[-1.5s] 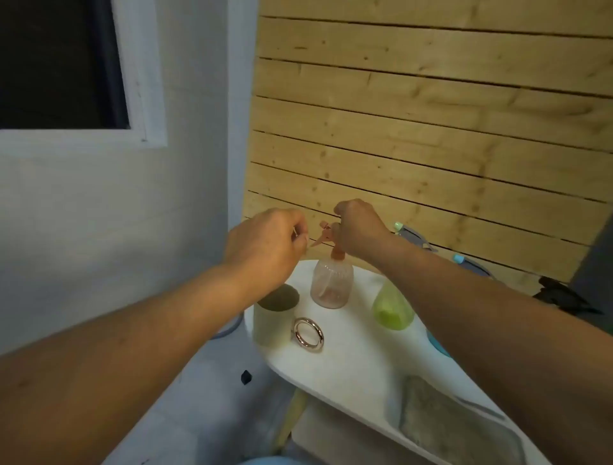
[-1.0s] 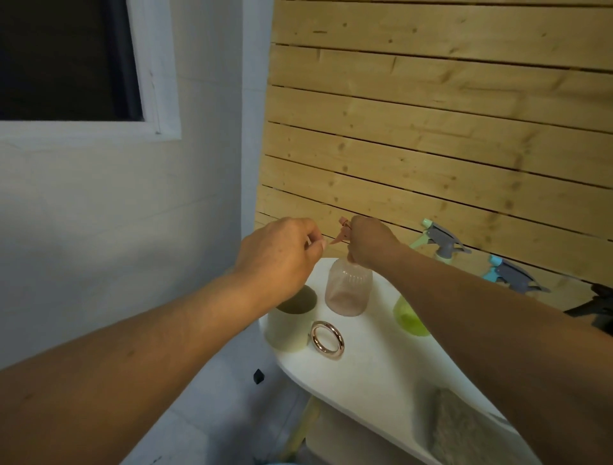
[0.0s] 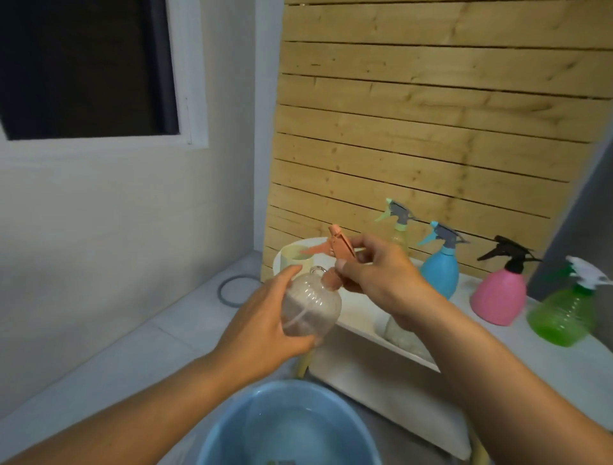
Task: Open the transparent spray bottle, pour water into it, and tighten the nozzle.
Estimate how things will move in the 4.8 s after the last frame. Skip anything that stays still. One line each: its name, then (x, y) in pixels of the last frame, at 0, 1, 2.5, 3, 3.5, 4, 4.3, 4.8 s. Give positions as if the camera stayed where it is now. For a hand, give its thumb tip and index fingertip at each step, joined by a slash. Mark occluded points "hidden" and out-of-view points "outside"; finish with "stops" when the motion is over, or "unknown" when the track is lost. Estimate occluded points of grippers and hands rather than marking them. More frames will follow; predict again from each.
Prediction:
transparent ribbed bottle: (311, 305) (299, 328) (271, 313) (279, 301) (283, 307) (276, 311) (286, 323) (277, 327)
orange spray nozzle with tube: (339, 247) (348, 294) (391, 264) (387, 305) (378, 295) (369, 308) stops
left hand: (324, 340)/(302, 261) (300, 358)/(283, 296) (242, 286)/(267, 314) (251, 285)/(271, 309) (266, 306)/(277, 306) (279, 329)/(283, 306) (290, 345)/(286, 321) (290, 355)/(275, 308)
right hand: (337, 262)/(335, 250) (334, 307)/(334, 315) (384, 270)/(378, 279) (385, 294)/(393, 305) (371, 303)/(385, 314) (360, 278)/(379, 277) (323, 261)/(329, 274) (322, 267)/(322, 281)

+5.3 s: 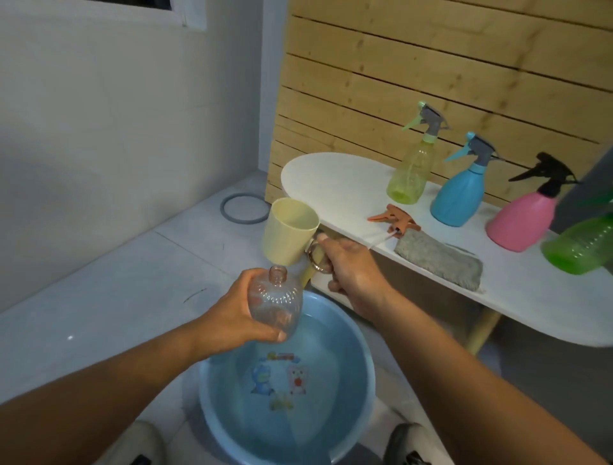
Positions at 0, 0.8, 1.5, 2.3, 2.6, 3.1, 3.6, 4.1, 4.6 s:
transparent ribbed bottle: (276, 302) (261, 357) (264, 347) (250, 271) (258, 240) (276, 246) (270, 261) (271, 265) (277, 269)
pale yellow mug with ring handle: (289, 232) (300, 348) (304, 353) (303, 305) (324, 250) (338, 186) (333, 192) (316, 207) (313, 218)
left hand: (282, 340)/(274, 276) (275, 392)/(254, 340) (277, 379)/(256, 328) (267, 299)/(240, 248) (266, 269)/(253, 204) (281, 285)/(272, 215) (272, 298)/(274, 226) (269, 298)/(276, 233) (275, 304)/(280, 237)
right hand: (321, 230)/(323, 253) (317, 347)/(326, 363) (321, 366)/(318, 358) (325, 314)/(339, 326) (354, 247)/(372, 258) (366, 193)/(389, 206) (364, 201)/(388, 217) (352, 214)/(377, 230) (348, 220)/(374, 240)

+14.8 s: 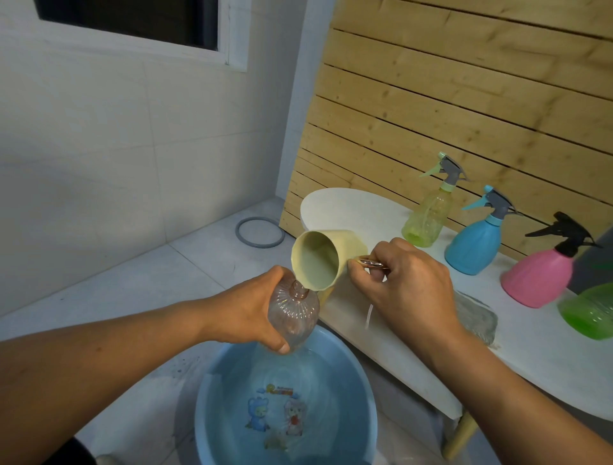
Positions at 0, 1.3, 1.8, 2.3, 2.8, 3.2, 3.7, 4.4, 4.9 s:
transparent ribbed bottle: (293, 312) (297, 311) (298, 311) (298, 310) (298, 309) (298, 309) (304, 309) (265, 351) (261, 376)
pale yellow mug with ring handle: (326, 259) (327, 255) (326, 252) (327, 251) (327, 249) (324, 246) (333, 241) (312, 291) (306, 372)
left hand: (292, 350)/(299, 280) (296, 348)/(301, 278) (298, 347)/(304, 278) (300, 344)/(304, 274) (301, 346)/(306, 273) (301, 345)/(307, 273) (306, 343)/(307, 275) (277, 389)/(263, 324) (269, 412)/(259, 350)
right hand: (364, 265)/(380, 283) (358, 262)/(383, 281) (357, 260)/(381, 280) (354, 260)/(379, 279) (353, 258)/(374, 272) (352, 257)/(371, 268) (367, 247)/(389, 279) (343, 299)/(339, 318) (327, 371)/(331, 389)

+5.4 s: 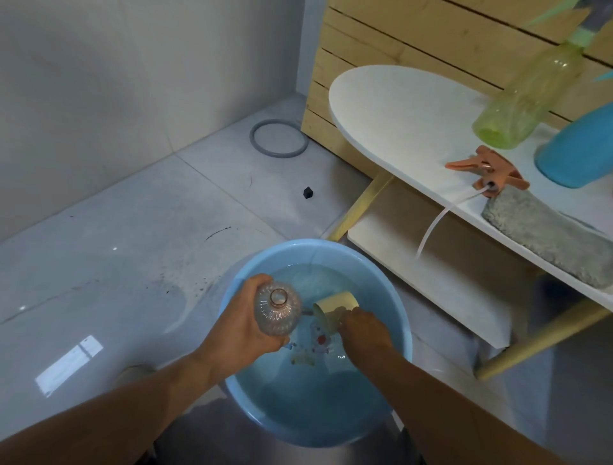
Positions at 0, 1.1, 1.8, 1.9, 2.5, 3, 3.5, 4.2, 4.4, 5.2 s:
transparent ribbed bottle: (278, 309) (275, 246) (310, 226) (314, 227) (308, 230) (303, 234) (303, 238) (307, 239) stops
pale yellow mug with ring handle: (334, 313) (350, 206) (398, 125) (390, 132) (364, 165) (359, 174) stops
left hand: (290, 345)/(274, 282) (288, 296)/(271, 207) (323, 283)/(313, 177) (326, 283)/(316, 178) (315, 282)/(312, 185) (311, 284)/(306, 188) (310, 290)/(306, 195) (316, 291)/(312, 193) (316, 291)/(312, 195) (315, 294)/(312, 199)
right hand: (353, 328)/(346, 314) (394, 205)/(410, 222) (469, 117)/(520, 162) (459, 123)/(514, 166) (422, 154)/(469, 190) (418, 163)/(457, 201) (418, 169)/(464, 208) (423, 173)/(465, 211) (421, 172)/(463, 209) (417, 169)/(457, 206)

